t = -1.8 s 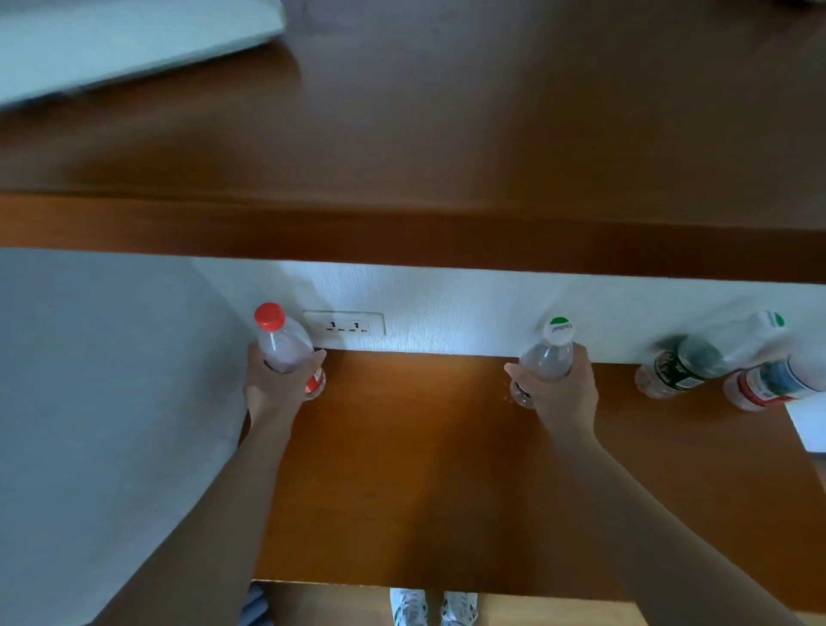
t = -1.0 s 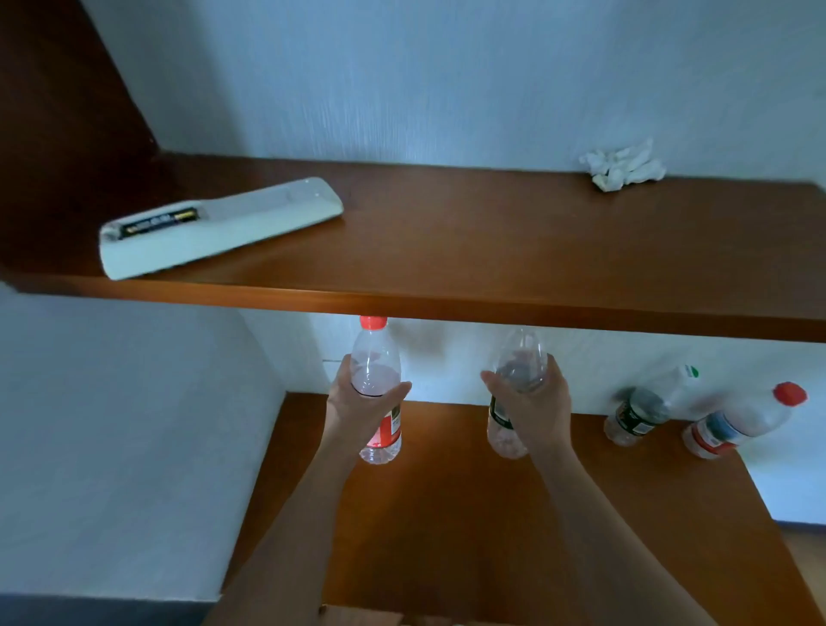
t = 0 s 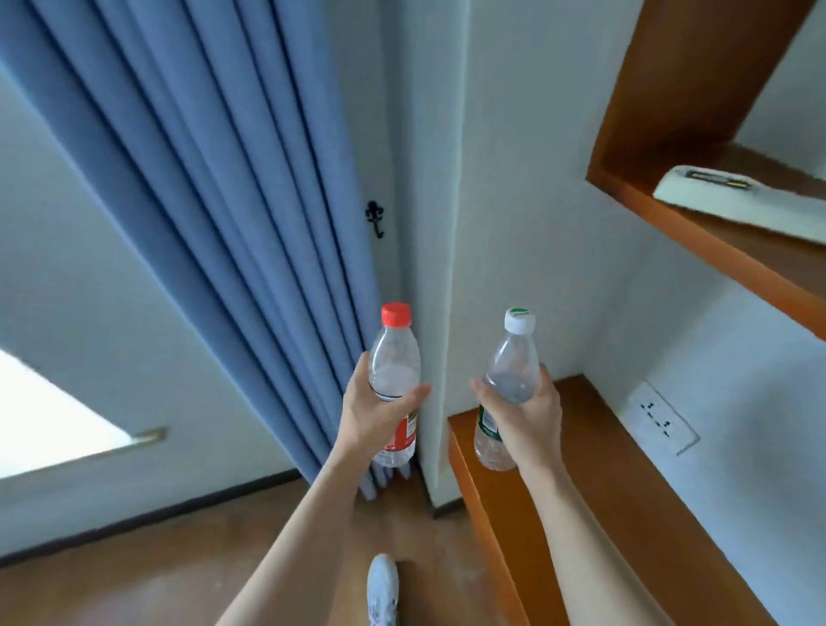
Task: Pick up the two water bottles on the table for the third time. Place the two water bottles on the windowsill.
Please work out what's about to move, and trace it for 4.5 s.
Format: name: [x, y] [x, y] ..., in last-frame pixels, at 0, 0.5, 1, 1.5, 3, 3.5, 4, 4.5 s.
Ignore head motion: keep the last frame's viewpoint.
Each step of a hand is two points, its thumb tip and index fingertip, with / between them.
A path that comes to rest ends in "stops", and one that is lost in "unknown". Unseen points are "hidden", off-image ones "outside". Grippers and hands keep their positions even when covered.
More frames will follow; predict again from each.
red-capped water bottle: [395, 383] outside outside outside outside outside outside outside
green-label water bottle: [507, 390] [156, 462] outside outside outside outside outside outside
left hand: [428, 391]/[401, 362] [91, 504]/[27, 505] outside outside outside outside outside outside
right hand: [473, 383]/[501, 365] [148, 477]/[175, 434] outside outside outside outside outside outside

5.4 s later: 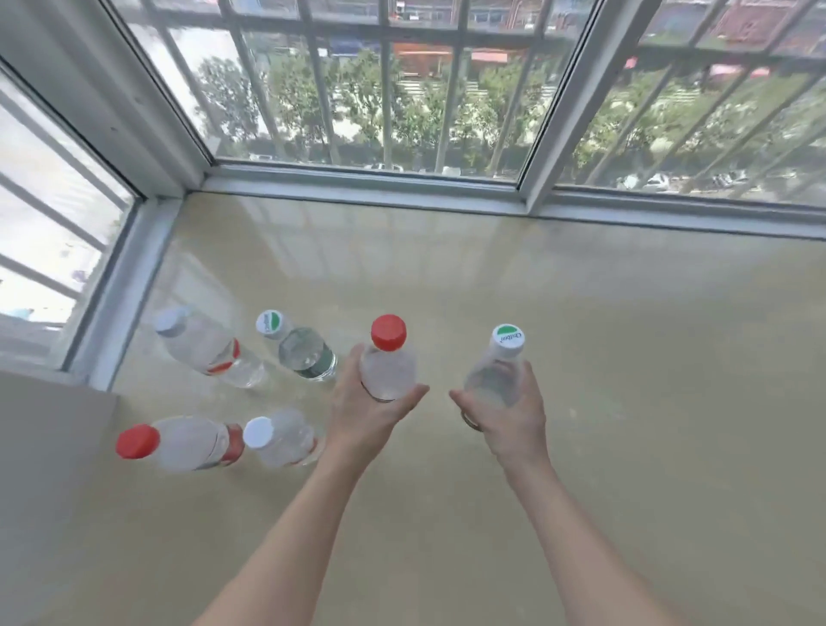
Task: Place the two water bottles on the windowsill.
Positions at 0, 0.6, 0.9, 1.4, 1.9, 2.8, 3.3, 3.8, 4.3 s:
red-capped water bottle: [388, 365] [399, 359] [404, 367] [407, 370] [414, 404] [414, 404] [414, 404] [414, 404] hidden
green-label water bottle: [494, 378] [479, 360] [484, 361] [482, 360] [481, 374] [481, 374] [481, 374] [481, 374] hidden
left hand: [430, 389]/[392, 359] [431, 371]/[398, 346] [421, 385]/[396, 360] [421, 392]/[391, 353] [420, 482]/[396, 432] unknown
right hand: [450, 395]/[486, 373] [445, 371]/[479, 351] [450, 378]/[484, 355] [451, 384]/[486, 346] [499, 478]/[505, 435] [768, 395]/[787, 249] unknown

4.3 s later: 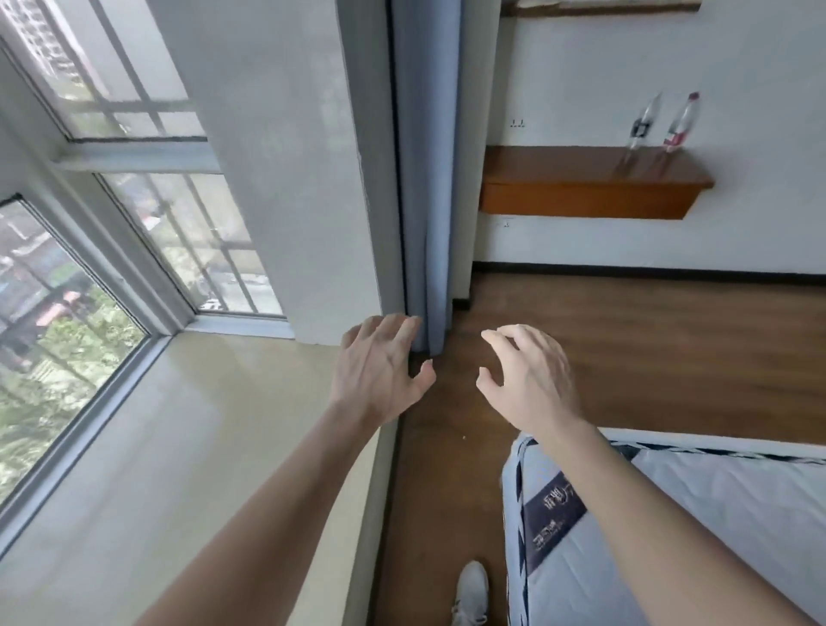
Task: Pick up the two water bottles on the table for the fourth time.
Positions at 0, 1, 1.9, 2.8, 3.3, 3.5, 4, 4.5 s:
left hand: [426, 363]/[413, 331] [502, 187]/[494, 178] [599, 142]/[598, 132] [667, 113]/[661, 105] [660, 115]/[650, 111] [653, 122]/[640, 118] [658, 121]/[632, 122] [658, 120]/[642, 120]
right hand: [489, 373]/[492, 345] [533, 206]/[540, 193] [618, 150]/[630, 141] [693, 117]/[701, 110] [695, 116]/[699, 110] [695, 124]/[699, 120] [674, 125]/[685, 122] [672, 121]/[682, 119]

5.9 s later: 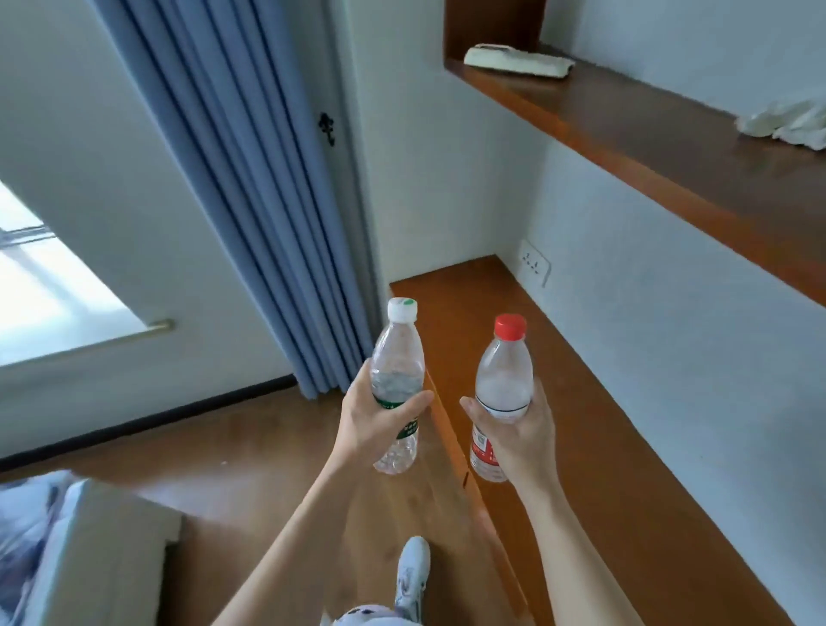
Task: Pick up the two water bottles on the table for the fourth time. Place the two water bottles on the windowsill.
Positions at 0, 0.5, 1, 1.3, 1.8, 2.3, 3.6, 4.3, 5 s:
green-label water bottle: [398, 385] [120, 473] outside outside outside outside outside outside outside
red-capped water bottle: [502, 396] [245, 426] [56, 365] [6, 350] outside outside outside outside outside
left hand: [430, 397]/[406, 369] [172, 457]/[132, 455] outside outside outside outside outside outside outside
right hand: [463, 403]/[499, 371] [212, 457]/[251, 408] [31, 394]/[77, 360] outside/[27, 347] outside outside outside outside outside

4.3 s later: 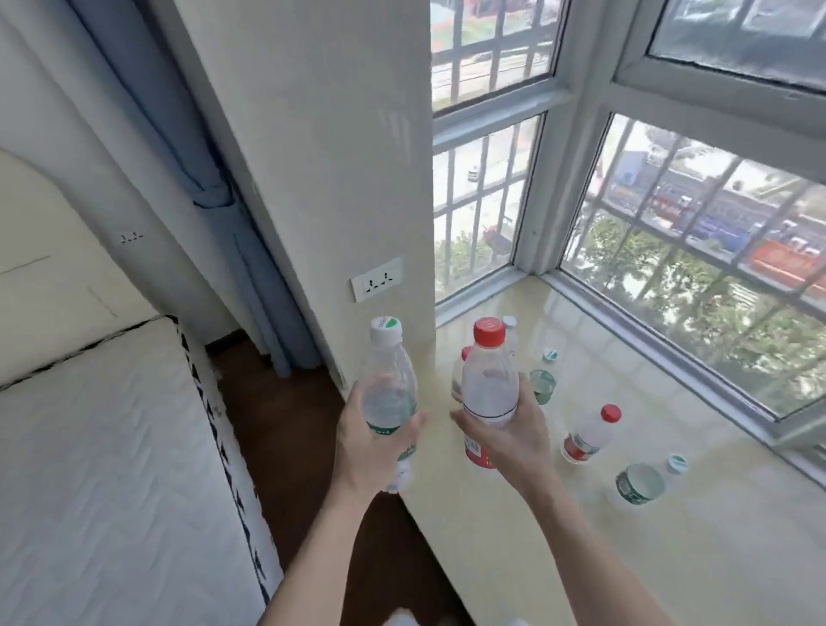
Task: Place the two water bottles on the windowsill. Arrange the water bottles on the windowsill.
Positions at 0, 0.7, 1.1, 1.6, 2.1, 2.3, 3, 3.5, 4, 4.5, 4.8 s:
green-label water bottle: [388, 401] [596, 380] [591, 443] [583, 467] [574, 470] [570, 473] [567, 475] [562, 471] stops
red-capped water bottle: [489, 392] [679, 460] [653, 507] [630, 503] [622, 517] [620, 521] stops
left hand: [432, 418]/[398, 386] [601, 431]/[597, 402] [585, 493]/[584, 458] [581, 501]/[583, 466] [559, 506]/[565, 472] [553, 507]/[557, 478] [548, 508]/[550, 476] [490, 492]/[496, 457] [441, 392]/[446, 359] [469, 388]/[484, 363] [469, 390]/[483, 367]
right hand: [455, 416]/[484, 386] [622, 491]/[668, 488] [605, 531]/[640, 532] [598, 506]/[635, 514] [586, 525]/[613, 527] [578, 534]/[603, 534] [572, 535]/[604, 538] [533, 586]/[571, 590] [480, 434]/[523, 429] [493, 417]/[518, 391] [486, 403]/[519, 398]

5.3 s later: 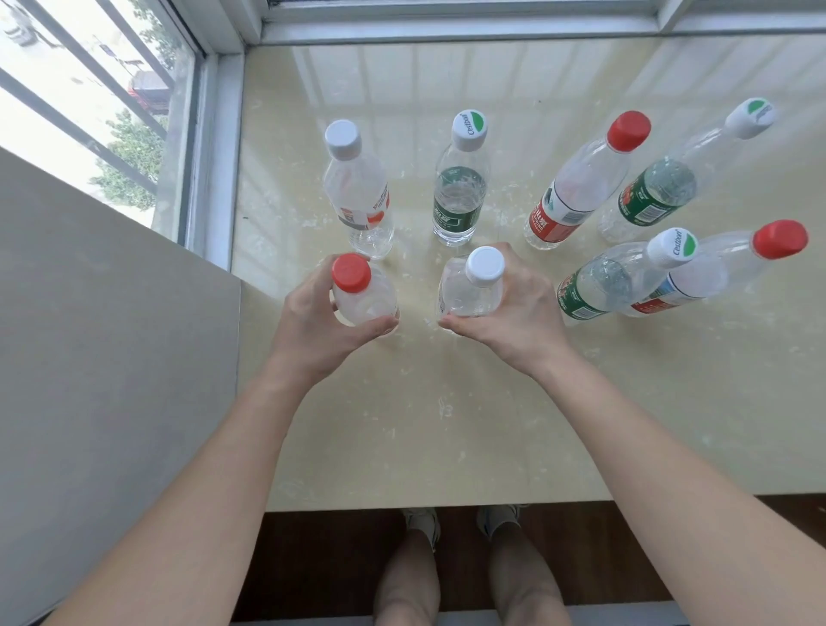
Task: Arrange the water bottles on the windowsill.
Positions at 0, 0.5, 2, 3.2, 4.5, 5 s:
white-capped red-label water bottle: [357, 191] [357, 191] [361, 189] [358, 189] [449, 153] [449, 153]
green-label water bottle: [460, 183] [460, 183] [458, 187] [453, 192] [503, 169] [503, 169]
left hand: [396, 320]/[370, 265] [398, 327]/[364, 259] [377, 187]/[362, 152] [375, 195]/[351, 122] [650, 162]/[606, 145] [645, 170]/[619, 132]
right hand: [440, 321]/[472, 265] [442, 332]/[478, 238] [449, 195]/[455, 161] [453, 220]/[465, 125] [683, 171]/[698, 151] [679, 202]/[680, 134]

